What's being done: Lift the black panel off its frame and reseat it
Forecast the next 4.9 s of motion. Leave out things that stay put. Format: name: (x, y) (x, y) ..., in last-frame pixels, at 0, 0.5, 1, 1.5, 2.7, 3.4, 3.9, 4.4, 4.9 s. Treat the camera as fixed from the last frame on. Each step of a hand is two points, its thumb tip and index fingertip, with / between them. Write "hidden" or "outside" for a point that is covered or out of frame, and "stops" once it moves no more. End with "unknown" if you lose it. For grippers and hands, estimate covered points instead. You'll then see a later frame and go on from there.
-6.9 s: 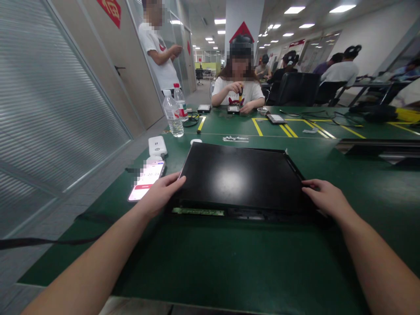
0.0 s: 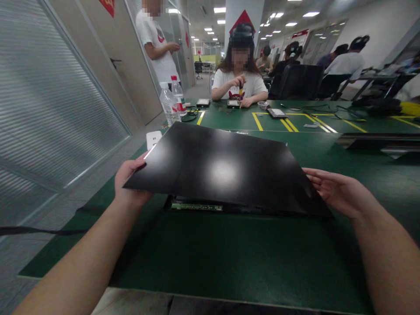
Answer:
black flat panel: (228, 164) (230, 165) (234, 165) (235, 167) (239, 169) stops
left hand: (145, 160)/(160, 144) (163, 161)/(172, 151) (176, 166)/(184, 156) (179, 170)/(186, 156) (183, 169)/(188, 161) (186, 173)/(188, 163) stops
right hand: (310, 176)/(300, 168) (314, 173)/(312, 167) (313, 173)/(313, 170) (312, 173)/(313, 171) (302, 175)/(302, 175) (301, 177)/(302, 176) stops

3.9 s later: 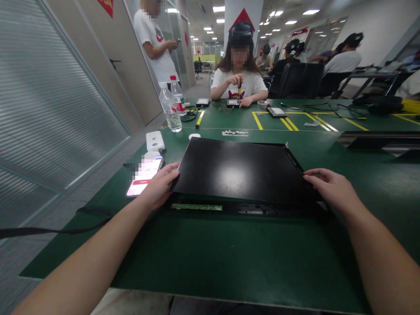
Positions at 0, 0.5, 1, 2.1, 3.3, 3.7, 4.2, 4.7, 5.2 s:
left hand: (184, 173)/(186, 164) (183, 173)/(186, 164) (183, 174)/(186, 164) (187, 180)/(185, 170) (188, 183)/(187, 174) (188, 183)/(187, 174) (190, 186)/(188, 173) (187, 200)/(191, 179) (186, 199)/(192, 186)

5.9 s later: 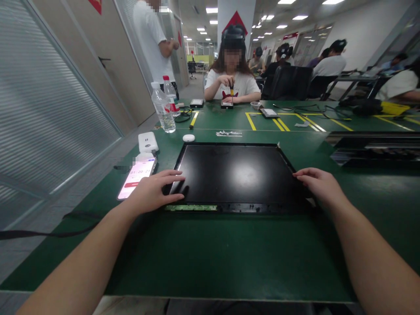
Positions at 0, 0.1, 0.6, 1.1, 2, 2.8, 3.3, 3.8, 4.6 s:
left hand: (186, 195)/(185, 180) (186, 194)/(185, 180) (183, 185)/(183, 179) (176, 179)/(178, 175) (175, 180)/(182, 177) (173, 180)/(176, 170) (172, 179)/(180, 174) (174, 174)/(175, 165) (179, 171)/(180, 163)
right hand: (297, 178)/(294, 176) (297, 177)/(294, 176) (294, 178)/(291, 177) (298, 176)/(293, 176) (301, 187)/(289, 178) (300, 186)/(289, 176) (299, 184)/(290, 176) unknown

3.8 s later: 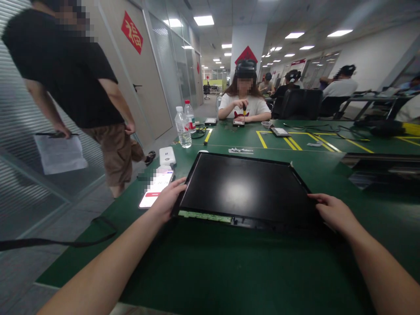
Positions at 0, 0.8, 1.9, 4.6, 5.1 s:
left hand: (189, 187)/(190, 178) (195, 184)/(195, 177) (197, 185)/(198, 173) (191, 197)/(198, 190) (194, 198)/(200, 192)

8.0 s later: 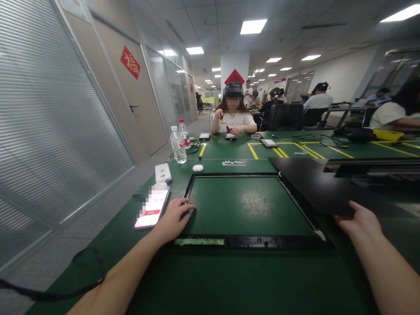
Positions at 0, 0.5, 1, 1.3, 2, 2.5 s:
black flat panel: (326, 185) (328, 181) (330, 176) (306, 173) (263, 189) (231, 186)
left hand: (188, 214)/(195, 209) (190, 214)/(196, 209) (190, 214)/(196, 207) (190, 205)/(194, 200) (179, 200)/(187, 188) (166, 196)/(173, 179)

